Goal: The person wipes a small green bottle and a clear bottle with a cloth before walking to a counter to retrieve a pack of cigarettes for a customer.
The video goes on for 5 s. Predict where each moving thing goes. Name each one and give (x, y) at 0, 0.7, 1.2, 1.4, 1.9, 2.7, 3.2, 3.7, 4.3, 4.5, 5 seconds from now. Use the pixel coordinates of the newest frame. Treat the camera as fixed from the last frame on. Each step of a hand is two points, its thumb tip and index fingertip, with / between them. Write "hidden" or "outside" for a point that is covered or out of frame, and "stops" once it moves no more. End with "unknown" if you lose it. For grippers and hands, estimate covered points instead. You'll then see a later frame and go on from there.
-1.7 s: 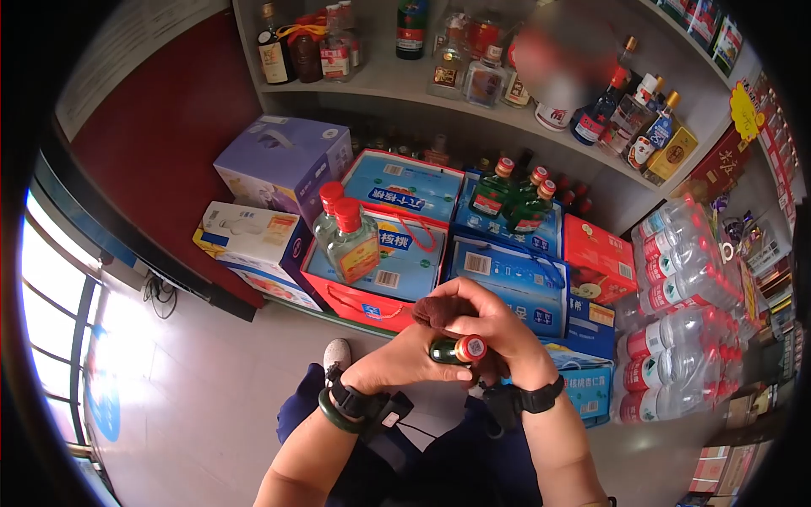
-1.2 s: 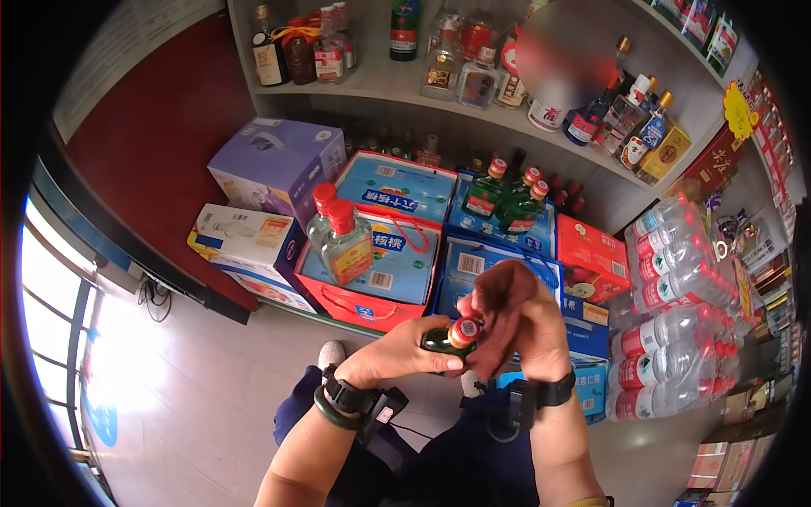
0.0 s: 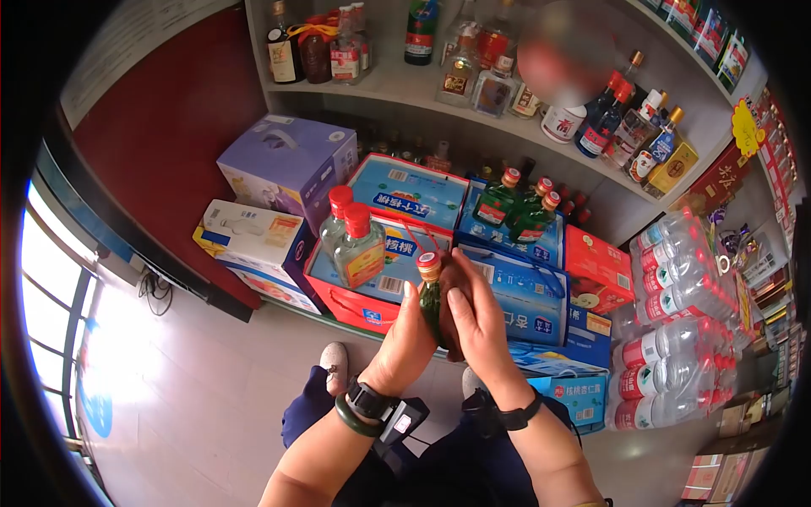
small green bottle: (431, 299) (425, 270) (454, 294) (438, 284) (415, 281) (424, 287) (430, 285) (434, 304) (452, 322) (435, 303) (425, 280)
brown cloth: (451, 304) (453, 309) (469, 322) (455, 311) (452, 319) (449, 341) (469, 320) (520, 302) (489, 322) (470, 315) (459, 335)
left hand: (411, 283)/(449, 268) (397, 268)/(424, 237) (451, 297)/(475, 281) (441, 294)/(455, 260) (423, 294)/(418, 241) (444, 312)/(425, 246) (449, 310)/(429, 245) (437, 304)/(440, 271) (457, 330)/(450, 302) (434, 299)/(428, 282) (422, 279)/(416, 259)
right hand: (451, 292)/(458, 255) (455, 318)/(470, 277) (474, 306)/(487, 260) (457, 316)/(472, 269) (468, 304)/(475, 264) (460, 315)/(444, 311) (485, 299)/(466, 293) (540, 283)/(519, 267) (484, 288)/(462, 283) (472, 289)/(455, 283) (464, 322)/(456, 316)

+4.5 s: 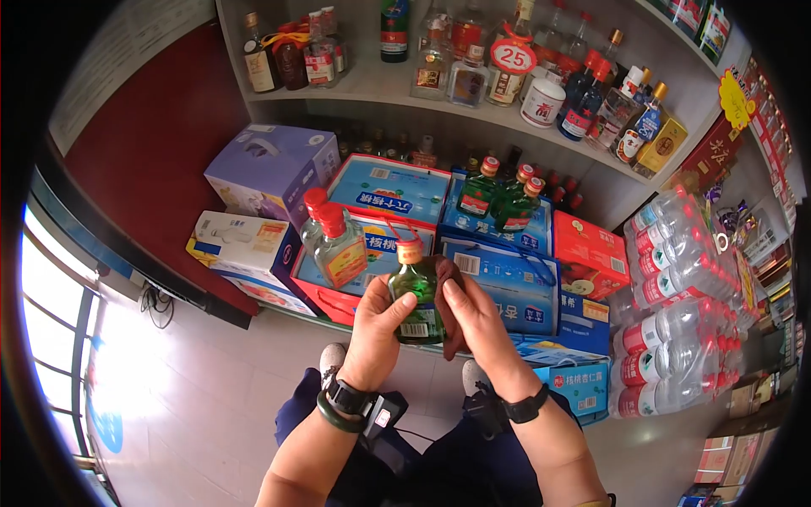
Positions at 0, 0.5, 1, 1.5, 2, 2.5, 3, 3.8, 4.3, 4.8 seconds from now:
small green bottle: (414, 298) (402, 275) (422, 283) (420, 262) (430, 273) (423, 285) (418, 288) (413, 288) (383, 266) (414, 267)
brown cloth: (450, 308) (441, 329) (450, 330) (413, 301) (435, 308) (459, 281) (446, 298) (450, 299) (435, 339) (403, 301)
left hand: (412, 293)/(407, 276) (397, 274)/(392, 254) (420, 285)/(417, 262) (395, 281)/(425, 266) (423, 290)/(448, 279) (433, 302)/(429, 264) (432, 309)/(419, 268) (405, 289)/(414, 267) (369, 263)/(380, 239) (367, 269)/(418, 261)
right hand: (449, 281)/(435, 276) (445, 315)/(438, 309) (459, 294)/(447, 276) (413, 325)/(422, 281) (441, 294)/(447, 256) (470, 283)/(470, 253) (443, 299)/(447, 271) (447, 290)/(448, 263) (440, 310)/(438, 294) (411, 324)/(403, 285)

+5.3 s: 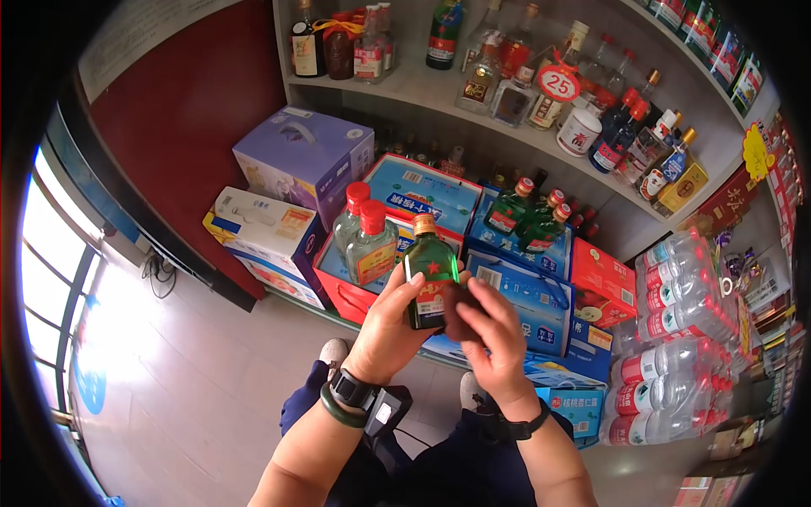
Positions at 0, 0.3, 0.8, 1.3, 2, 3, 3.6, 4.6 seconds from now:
small green bottle: (431, 275) (441, 269) (427, 274) (437, 270) (437, 268) (470, 308) (487, 299) (502, 221)
brown cloth: (459, 313) (427, 328) (443, 317) (427, 325) (421, 326) (513, 312) stops
left hand: (417, 273)/(439, 256) (428, 280)/(452, 263) (426, 281)/(441, 259) (423, 281)/(442, 265) (419, 278)/(458, 275) (482, 337)/(478, 277) (473, 328)/(466, 298) (451, 294)/(454, 277)
right hand: (461, 339)/(457, 310) (431, 344)/(417, 320) (453, 331)/(447, 306) (438, 344)/(431, 316) (430, 351)/(420, 323) (535, 301)/(529, 276) (523, 281)/(525, 262) (515, 207)/(524, 190)

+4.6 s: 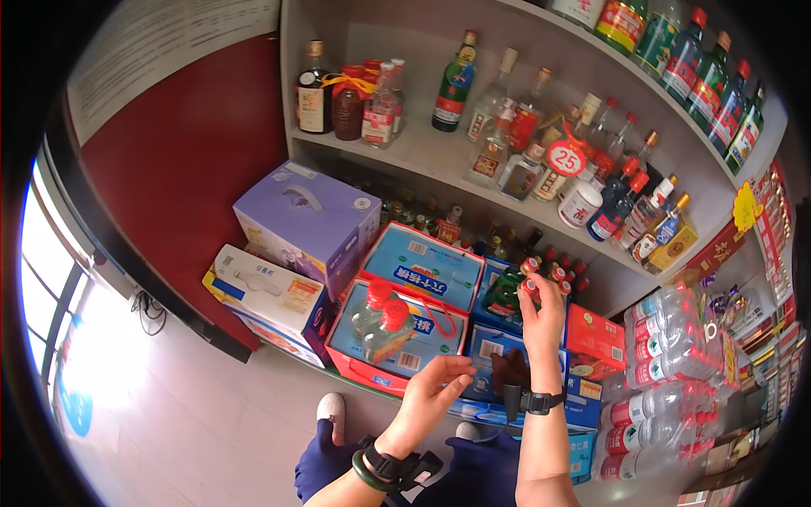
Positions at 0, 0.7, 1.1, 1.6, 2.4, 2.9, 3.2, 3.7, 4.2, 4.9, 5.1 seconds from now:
clear bottle with red cap and yellow label: (367, 317) (367, 317) (367, 317) (365, 317) (369, 282) (418, 145) (420, 124) (422, 119) (421, 124) (401, 117) (401, 117)
left hand: (465, 378)/(467, 362) (445, 375)/(446, 358) (436, 373)/(438, 357) (433, 372)/(434, 358) (452, 380)/(454, 364) (473, 390)/(476, 377) (466, 395)/(474, 383) (461, 386)/(469, 376) (461, 380)/(468, 375) (482, 407)/(480, 398) (483, 407)/(482, 398)
right hand: (522, 291)/(531, 274) (489, 276)/(486, 259) (381, 325)/(370, 304) (367, 306)/(364, 289) (377, 250)/(379, 234) (421, 94)/(432, 91) (426, 79)/(435, 78) (423, 78)/(433, 76) (418, 82)/(428, 82) (396, 347)/(366, 321) (396, 334)/(376, 319)

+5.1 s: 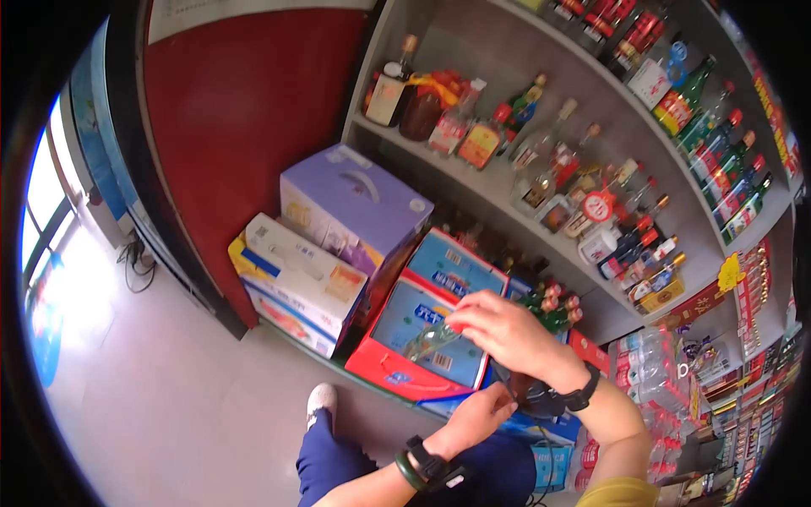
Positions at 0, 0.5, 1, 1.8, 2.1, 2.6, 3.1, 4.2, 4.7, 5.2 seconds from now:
small green bottle: (530, 315) (530, 315) (530, 315) (530, 315) (530, 315) (530, 315) (539, 313) (524, 167) (513, 160) (511, 156)
clear bottle with red cap and yellow label: (435, 338) (480, 166) (478, 148) stops
left hand: (513, 407)/(509, 399) (514, 400)/(512, 387) (514, 402)/(513, 390) (513, 401)/(513, 390) (514, 401)/(514, 389) (507, 387)/(506, 378) (511, 377)/(515, 370) (505, 363)/(506, 356) (502, 362)/(505, 354) (501, 353)/(504, 347)
right hand: (468, 335)/(454, 319) (510, 137)/(505, 123) (501, 119)/(496, 108) (498, 116)/(493, 107) (509, 114)/(508, 103) (583, 199)/(580, 190) (557, 307)/(556, 295) (540, 150)/(541, 142) (528, 139)/(525, 134) (526, 134)/(524, 132)

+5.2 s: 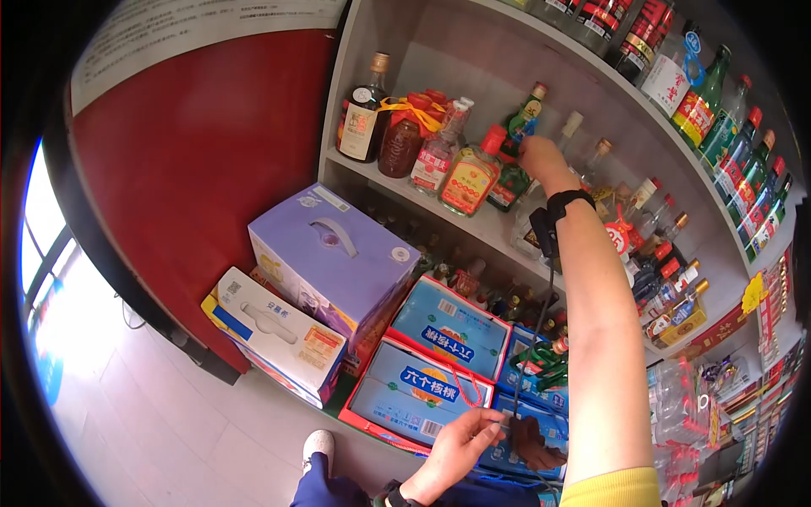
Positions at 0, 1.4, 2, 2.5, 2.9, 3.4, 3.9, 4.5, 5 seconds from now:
small green bottle: (535, 359) (546, 309) (507, 192) (509, 190) (513, 192) (513, 192) (513, 192) hidden hidden
small green bottle: (559, 376) (559, 376) (559, 376) (559, 376) (559, 376) (562, 379) (557, 310) (507, 196) (504, 198)
left hand: (495, 426)/(500, 417) (480, 437)/(483, 428) (485, 434)/(490, 422) (489, 431)/(494, 420) (487, 441)/(492, 430) stops
right hand: (526, 158)/(523, 155) (570, 291)/(567, 277) (527, 169)/(520, 162) (530, 168)/(529, 157) (607, 340)/(605, 330) (588, 378)/(591, 368) (597, 297)/(599, 283) (525, 175)/(525, 167) (522, 172)/(523, 164)

